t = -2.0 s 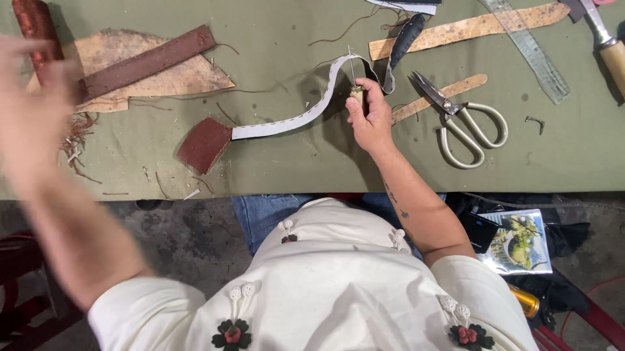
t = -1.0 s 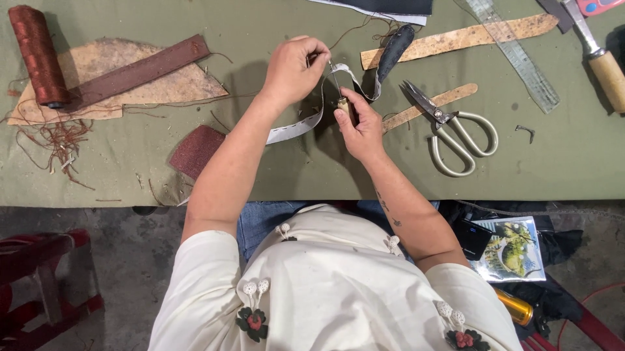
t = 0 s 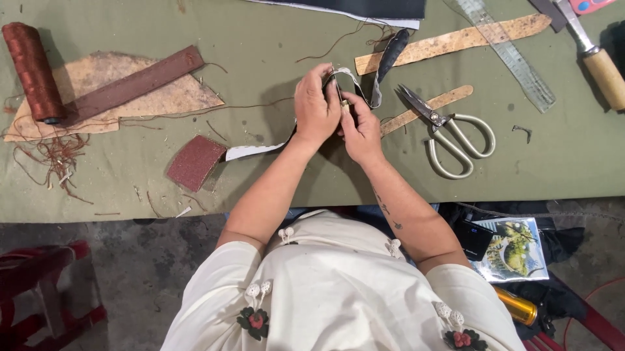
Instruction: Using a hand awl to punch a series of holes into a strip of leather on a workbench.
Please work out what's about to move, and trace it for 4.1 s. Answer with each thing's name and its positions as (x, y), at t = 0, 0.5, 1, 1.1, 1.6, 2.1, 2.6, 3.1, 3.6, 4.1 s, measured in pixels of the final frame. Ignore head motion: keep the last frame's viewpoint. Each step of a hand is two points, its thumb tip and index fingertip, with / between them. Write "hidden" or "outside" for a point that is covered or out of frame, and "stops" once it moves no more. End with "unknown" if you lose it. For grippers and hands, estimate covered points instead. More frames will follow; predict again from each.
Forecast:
wooden-handled awl: (345, 105) (341, 107) (344, 110) (344, 110) (344, 110) (342, 113) (342, 121) (347, 119) (345, 116) (351, 116)
black leather strip with pale backing: (334, 72) (331, 77) (336, 77) (335, 77) (337, 80) (328, 87) (330, 90) stops
left hand: (331, 83)/(330, 67) (322, 81)/(322, 80) (330, 82)/(330, 78) (330, 81)/(331, 76) (330, 81)/(334, 80) (324, 77)/(324, 86) stops
right hand: (344, 110)/(340, 95) (340, 112)/(340, 100) (343, 114)/(345, 102) (341, 114)/(344, 102) (342, 116)/(341, 92) (340, 116)/(336, 93) (343, 125)/(339, 102) (345, 124)/(341, 104) (346, 122)/(343, 106) (352, 120)/(347, 104)

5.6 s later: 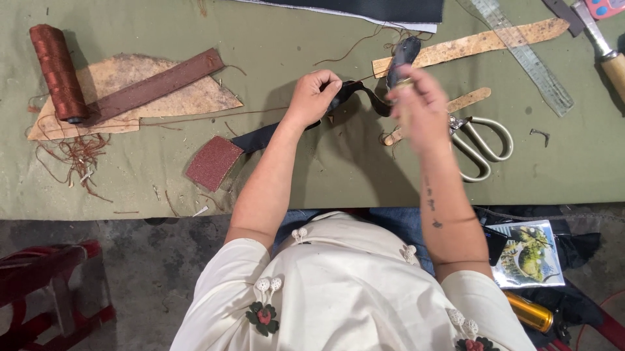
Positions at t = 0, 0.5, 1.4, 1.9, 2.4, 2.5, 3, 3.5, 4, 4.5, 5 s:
wooden-handled awl: (403, 90) (570, 84) (439, 119) (424, 114) (424, 117) (428, 113) (429, 117) (425, 118) (386, 105) (474, 111) (405, 106)
black leather strip with pale backing: (345, 91) (329, 77) (311, 69) (319, 70) (319, 70) (319, 70) (319, 70) (328, 85) (334, 106) (288, 59) (318, 72)
length of brown stitching thread: (361, 79) (437, 61) (382, 94) stops
left hand: (338, 83)/(338, 91) (318, 71)/(320, 81) (325, 83)/(305, 56) (334, 192)/(374, 119) (341, 245)/(408, 168) (341, 257)/(414, 182) (300, 73)/(316, 60) (328, 72)/(323, 81) (340, 91)/(336, 96) (280, 62)/(279, 66) (324, 90)/(328, 88)
right hand: (403, 90)/(402, 69) (595, 62)/(603, 39) (426, 114)/(452, 86) (410, 118)/(426, 93) (411, 119)/(428, 93) (413, 118)/(430, 93) (415, 119)/(435, 94) (403, 120)/(429, 93) (376, 116)/(386, 67) (457, 116)/(476, 85) (392, 118)/(399, 82)

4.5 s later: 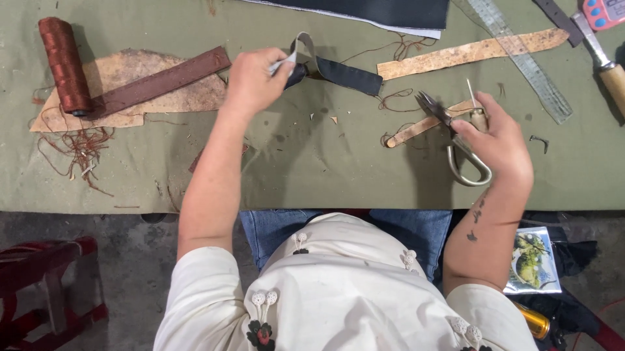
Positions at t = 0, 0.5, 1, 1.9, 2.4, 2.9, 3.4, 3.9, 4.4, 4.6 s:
wooden-handled awl: (478, 117) (410, 110) (397, 105) (389, 126) (387, 120) (551, 86) (499, 108) (372, 121) (421, 94) (440, 88)
black leather strip with pale backing: (301, 59) (331, 71) (345, 85) (340, 93) (335, 90) (333, 90) (333, 82) (351, 106) (353, 114) (350, 115)
length of brown stitching thread: (395, 99) (395, 99) (395, 99) (381, 99) (406, 94) (446, 86) (458, 90) (485, 81) stops
left hand: (289, 63)/(287, 67) (331, 92)/(334, 90) (341, 95)/(341, 95) (347, 100)/(353, 99) (362, 116)/(367, 115) (339, 110)/(341, 89) (323, 103)/(344, 92) (347, 126)/(353, 121) (325, 108)/(333, 92) (326, 107)/(336, 95)
right hand: (460, 121)/(480, 91) (397, 121)/(405, 86) (392, 114)/(395, 83) (387, 131)/(389, 94) (359, 140)/(374, 101) (512, 79)/(559, 67) (466, 110)/(480, 98) (355, 146)/(359, 107) (401, 115)/(406, 88) (416, 100)/(426, 74)

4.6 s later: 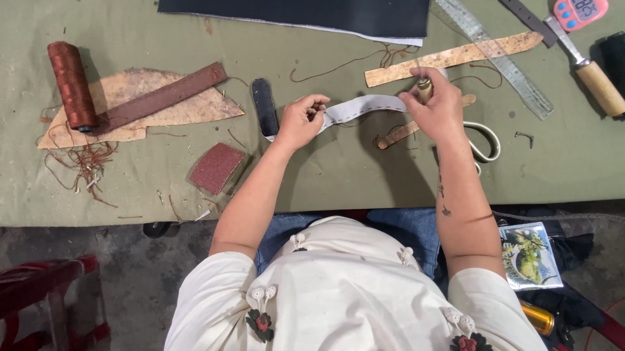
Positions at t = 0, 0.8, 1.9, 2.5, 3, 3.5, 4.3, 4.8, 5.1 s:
wooden-handled awl: (424, 89) (357, 135) (352, 135) (331, 133) stops
black leather strip with pale backing: (338, 113) (336, 118) (333, 102) (324, 100) (325, 100) (325, 100) (328, 100) stops
left hand: (319, 112)/(327, 101) (330, 127)/(324, 114) (317, 103)/(320, 98) (310, 105)/(315, 96) (311, 105)/(316, 95) (311, 105)/(317, 94) (315, 98)/(320, 98) (319, 101)/(320, 100) (321, 103)/(322, 103)
right hand: (403, 101)/(410, 77) (352, 139)/(351, 117) (346, 140)/(349, 115) (330, 139)/(326, 118) stops

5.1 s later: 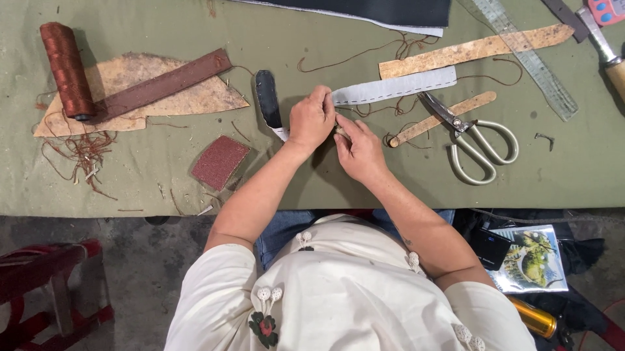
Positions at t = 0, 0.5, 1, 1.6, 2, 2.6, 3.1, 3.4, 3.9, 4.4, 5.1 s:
left hand: (330, 98)/(330, 97) (336, 106)/(337, 103) (329, 105)/(328, 102) (340, 106)/(336, 99) (340, 101)/(341, 102) (337, 102)/(334, 100) (329, 96)/(320, 85) (326, 93)/(312, 79) (328, 95)/(324, 85) (323, 92)/(320, 65) (306, 79)/(310, 78)
right hand: (337, 137)/(336, 119) (341, 135)/(339, 113) (343, 132)/(345, 109) (346, 130)/(346, 105) (346, 132)/(344, 112) (338, 133)/(340, 114) (337, 134)/(338, 114) (337, 133)/(338, 114) (337, 135)/(338, 116) (336, 136)/(338, 116) (341, 133)/(344, 114)

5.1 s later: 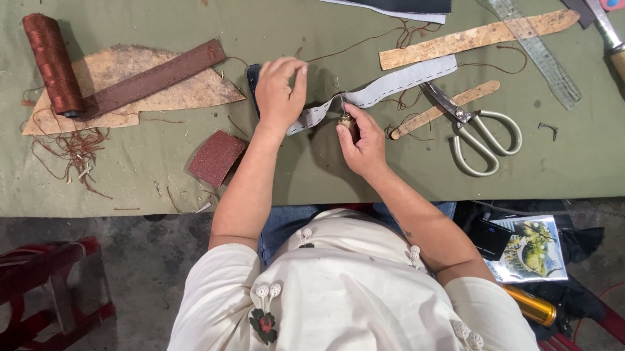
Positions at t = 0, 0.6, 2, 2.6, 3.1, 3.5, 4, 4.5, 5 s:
wooden-handled awl: (346, 119) (364, 117) (349, 117) (360, 136) (358, 136) (357, 121) (361, 120) (412, 105) (411, 145)
black leather strip with pale backing: (344, 98) (363, 93) (348, 89) (347, 90) (347, 89) (346, 97) (349, 97) (355, 100) (350, 86)
length of brown stitching thread: (402, 101) (402, 101) (404, 101) (404, 100) (404, 100) (404, 102) (402, 103) (379, 92) (403, 101)
left hand: (305, 69)/(309, 68) (353, 96)/(354, 80) (334, 81)/(335, 84) (337, 84)/(337, 86) (337, 81)/(337, 87) (339, 83)/(340, 88) (341, 83)/(343, 91) (344, 87)/(345, 94) (333, 79)/(335, 85)
right hand: (342, 126)/(345, 106) (356, 120)/(357, 101) (344, 121)/(345, 106) (359, 123)/(345, 111) (354, 128)/(346, 115) (358, 124)/(352, 111) (362, 122)/(357, 110) (410, 110)/(402, 97) (398, 156)/(401, 140)

